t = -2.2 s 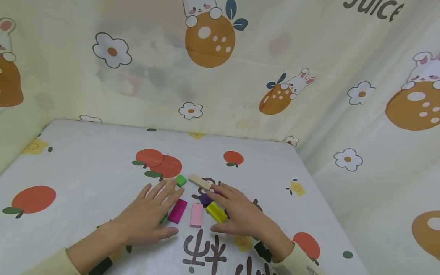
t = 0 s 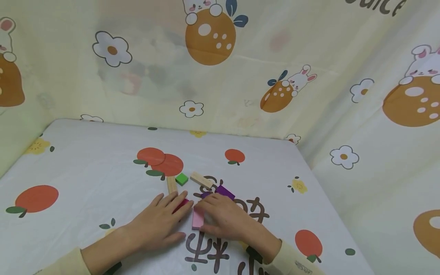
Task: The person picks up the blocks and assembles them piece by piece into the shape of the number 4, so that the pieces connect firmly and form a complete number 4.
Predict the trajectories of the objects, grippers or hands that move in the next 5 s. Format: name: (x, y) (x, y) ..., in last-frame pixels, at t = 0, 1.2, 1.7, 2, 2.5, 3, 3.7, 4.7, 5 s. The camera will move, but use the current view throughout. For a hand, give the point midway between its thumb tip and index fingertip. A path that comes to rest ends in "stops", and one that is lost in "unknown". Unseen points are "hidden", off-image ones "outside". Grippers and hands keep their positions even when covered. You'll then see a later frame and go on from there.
light pink rectangular block: (198, 218) (196, 240) (195, 245) stops
left hand: (198, 216) (199, 215) (199, 214) (200, 214) (199, 215) (200, 224) (208, 256) (208, 260) (208, 261)
right hand: (204, 215) (202, 238) (201, 242) (200, 244) (201, 245) (205, 238) (219, 216) stops

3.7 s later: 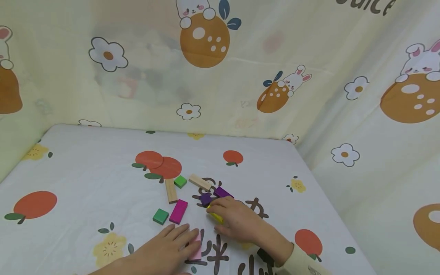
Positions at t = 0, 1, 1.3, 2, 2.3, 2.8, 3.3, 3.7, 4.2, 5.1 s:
yellow rectangular block: (215, 215) (214, 219) (214, 219) (214, 220) (211, 220) (208, 219) (204, 218) (200, 217) (198, 216) (196, 218)
right hand: (218, 217) (218, 218) (219, 218) (216, 219) (214, 219) (210, 217) (207, 216) (203, 216) (201, 215) (197, 217)

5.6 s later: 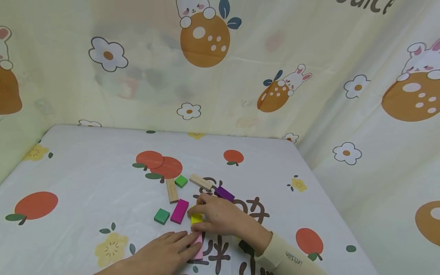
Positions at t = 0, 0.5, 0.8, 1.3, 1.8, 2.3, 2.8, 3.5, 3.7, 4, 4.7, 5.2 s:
right hand: (198, 219) (198, 220) (199, 218) (201, 217) (203, 221) (202, 221) (202, 221) (207, 207) (207, 205) (208, 203) (210, 199) (211, 198)

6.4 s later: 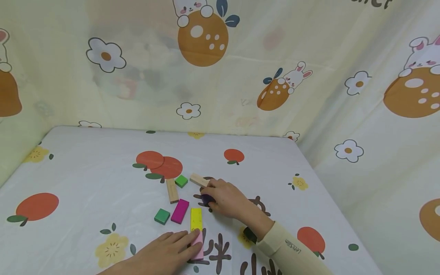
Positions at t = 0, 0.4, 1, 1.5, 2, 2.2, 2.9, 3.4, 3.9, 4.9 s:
small dark purple square block: (208, 199) (207, 199) (206, 197) (203, 199) (200, 201) (198, 201) stops
right hand: (212, 197) (212, 197) (212, 196) (209, 198) (205, 199) stops

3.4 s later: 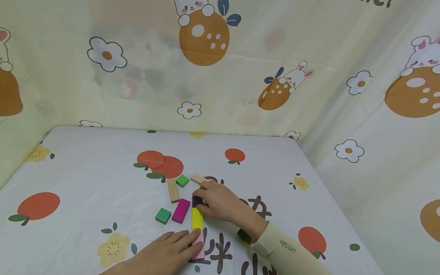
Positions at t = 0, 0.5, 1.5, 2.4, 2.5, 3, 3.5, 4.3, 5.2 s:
right hand: (203, 199) (203, 200) (203, 199) (216, 192) (216, 192) (220, 190) (221, 191) (227, 191) (226, 189)

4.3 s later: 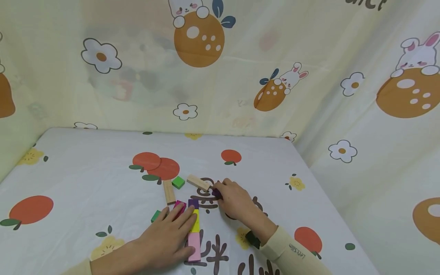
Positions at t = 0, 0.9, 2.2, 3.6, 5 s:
purple rectangular block: (217, 193) (215, 193) (206, 202) (203, 205) (205, 206)
right hand: (223, 192) (222, 190) (212, 197) (209, 203) (207, 205)

